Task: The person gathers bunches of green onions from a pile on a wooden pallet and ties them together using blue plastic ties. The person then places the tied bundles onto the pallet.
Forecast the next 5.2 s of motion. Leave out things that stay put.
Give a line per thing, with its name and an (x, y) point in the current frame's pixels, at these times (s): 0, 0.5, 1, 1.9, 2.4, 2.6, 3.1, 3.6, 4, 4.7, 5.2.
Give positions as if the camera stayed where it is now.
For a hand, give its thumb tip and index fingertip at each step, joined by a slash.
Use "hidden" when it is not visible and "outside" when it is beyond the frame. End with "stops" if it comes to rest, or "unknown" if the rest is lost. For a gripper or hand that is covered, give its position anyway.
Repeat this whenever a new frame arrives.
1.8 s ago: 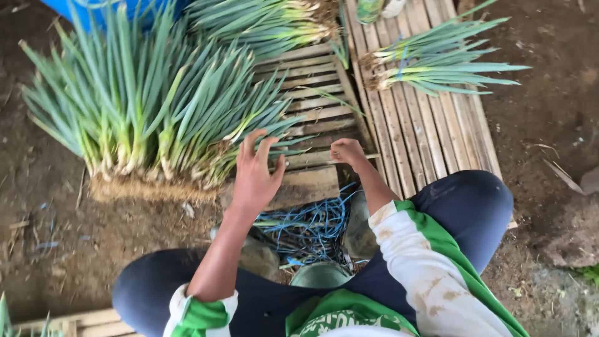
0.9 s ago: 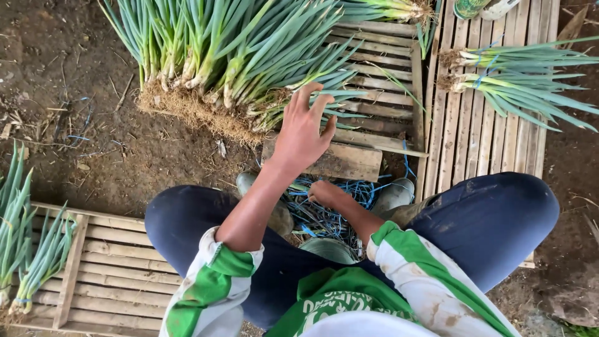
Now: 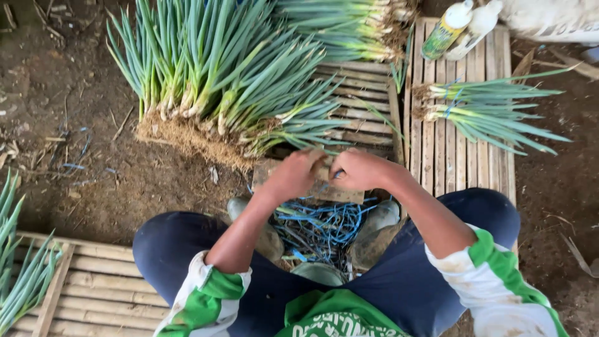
blue plastic tie: (338, 174) (336, 153) (339, 130) (337, 135) (333, 137) (334, 139) (334, 132) (347, 138) (365, 142) (293, 134) (195, 132)
left hand: (323, 166)/(327, 161) (335, 161)/(337, 159) (342, 150)/(344, 154) (336, 137)/(339, 135) (333, 138)/(332, 142) (333, 137)/(331, 142) (307, 121)/(307, 126) (316, 134)/(318, 141) (335, 162)/(337, 168) (202, 105)/(208, 112) (179, 90)/(188, 91)
right hand: (331, 183)/(346, 190) (345, 140)/(337, 124) (336, 137)/(336, 136) (337, 143)/(332, 143) (335, 143)/(331, 140) (337, 142)/(333, 142) (349, 128)/(347, 134) (381, 106)/(380, 110) (382, 110)/(383, 113) (371, 186)/(374, 191) (352, 232)/(355, 235)

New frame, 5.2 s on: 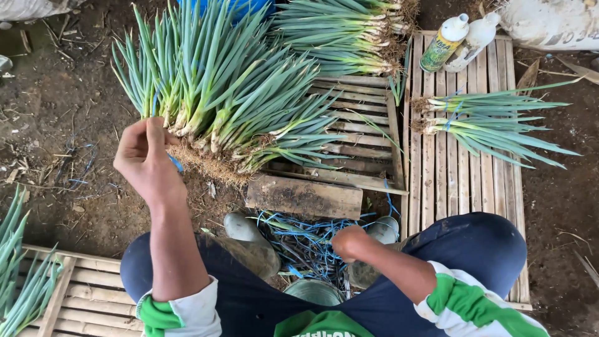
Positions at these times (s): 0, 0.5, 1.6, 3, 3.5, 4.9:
left hand: (156, 118)/(165, 119) (312, 199)/(314, 196) (285, 139)/(282, 125) (293, 205)/(291, 188) (273, 148)/(272, 145) (291, 191)/(288, 188)
right hand: (349, 250)/(352, 253) (301, 213)/(303, 178) (340, 220)/(337, 232) (328, 231)/(340, 240) stops

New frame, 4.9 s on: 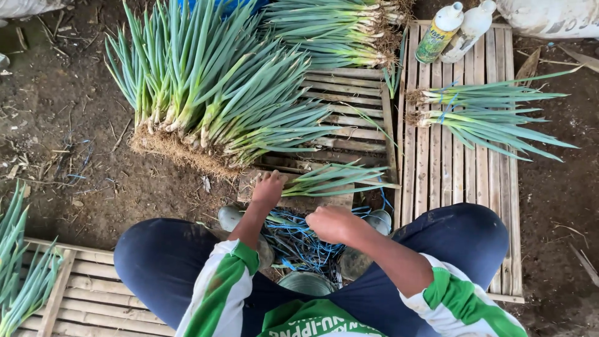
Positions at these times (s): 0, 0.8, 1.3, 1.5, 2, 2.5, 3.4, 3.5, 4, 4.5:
small bunch of green onions: (323, 183) (321, 182) (321, 182) (321, 182) (321, 182) (323, 184) (330, 180) (323, 176) (300, 97) (343, 118)
left hand: (283, 187)/(280, 185) (296, 184)/(282, 170) (242, 148)/(241, 139) (246, 147)/(245, 144) (286, 170)/(278, 151) (280, 193)/(287, 173) (283, 201)/(286, 183) (284, 199)/(282, 187) (297, 173)/(300, 163) (325, 191)/(322, 185)
right hand: (317, 226)/(329, 236) (311, 226)/(327, 235) (316, 225)/(329, 233) (313, 226)/(328, 234) (312, 227)/(327, 235) (314, 228)/(327, 237) (316, 228)/(327, 236) (319, 233)/(332, 239) (321, 184)/(316, 186) (304, 170)/(306, 166)

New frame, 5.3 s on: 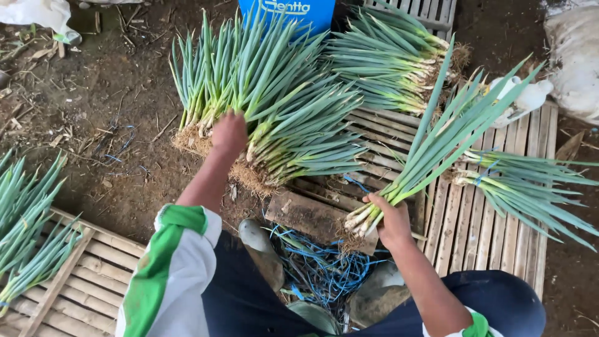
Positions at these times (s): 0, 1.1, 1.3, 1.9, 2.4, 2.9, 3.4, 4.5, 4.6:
blue plastic tie: (356, 183) (341, 181) (339, 183) (349, 179) (351, 181) (346, 181) (347, 182) (335, 182) (334, 182)
small bunch of green onions: (429, 157) (408, 146) (405, 145) (417, 157) (411, 164) (406, 163) (404, 162) (376, 141) (388, 153)
left hand: (241, 132)/(239, 122) (249, 142)/(248, 141) (257, 142)/(251, 131) (309, 140)/(308, 139) (349, 202)/(351, 205) (347, 203)/(348, 202) (364, 235)/(358, 206) (359, 228)/(359, 223) (365, 236)/(363, 233)
right hand: (372, 199)/(375, 201) (355, 192)/(358, 195) (353, 192)/(354, 196) (358, 188)/(360, 190) (359, 181)/(376, 191) (349, 190)/(366, 188) (353, 196)/(356, 196) (381, 203)/(362, 183) (357, 221)/(348, 186)

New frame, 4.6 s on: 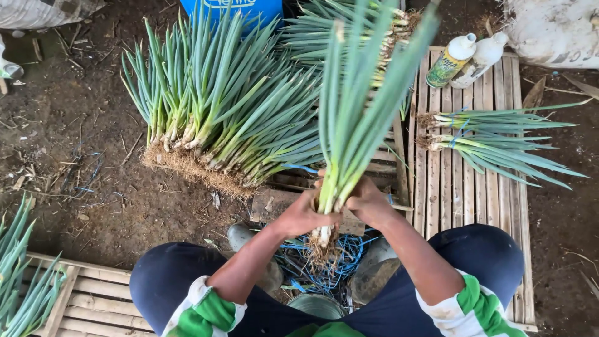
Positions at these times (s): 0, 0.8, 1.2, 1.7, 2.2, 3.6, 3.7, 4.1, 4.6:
blue plastic tie: (304, 169) (315, 168) (315, 168) (351, 202) (314, 182) (308, 200) (309, 200) (304, 191) (315, 193)
small bunch of green onions: (350, 131) (386, 141) (393, 136) (372, 111) (412, 142) (415, 135) (416, 135) (412, 135) (361, 125)
left hand: (344, 218)/(341, 215) (341, 220)/(329, 202) (341, 219)/(331, 195) (324, 207)/(317, 196) (330, 220)/(322, 172) (335, 216)/(332, 161) (335, 218)/(333, 163) (334, 221)/(334, 172) (317, 208)/(312, 163)
right hand: (333, 204)/(320, 171) (324, 189)/(331, 183) (322, 196)/(325, 181) (359, 169)/(355, 150) (354, 177)/(349, 160) (346, 187)/(340, 176) (341, 183)/(335, 173) (336, 185)/(329, 175) (330, 201)/(321, 199)

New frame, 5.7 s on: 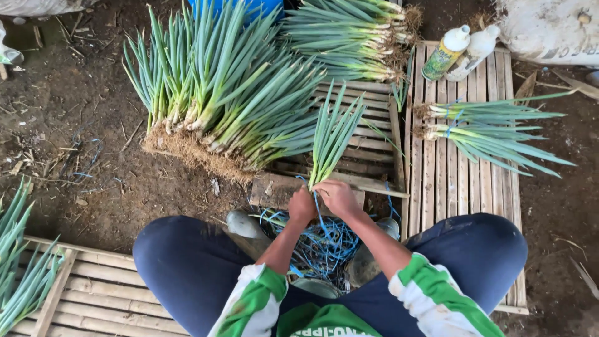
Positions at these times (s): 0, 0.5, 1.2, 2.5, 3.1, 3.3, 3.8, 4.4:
blue plastic tie: (316, 200) (313, 212) (315, 223) (311, 211) (308, 173) (308, 170) (293, 179) (290, 190)
small bunch of green onions: (329, 142) (328, 163) stops
left hand: (314, 200)/(304, 188) (314, 209)/(306, 205) (308, 207)/(307, 206) (308, 200)/(309, 190) (310, 200)/(313, 197) stops
right hand: (317, 189)/(312, 189) (314, 201)/(309, 200) stops

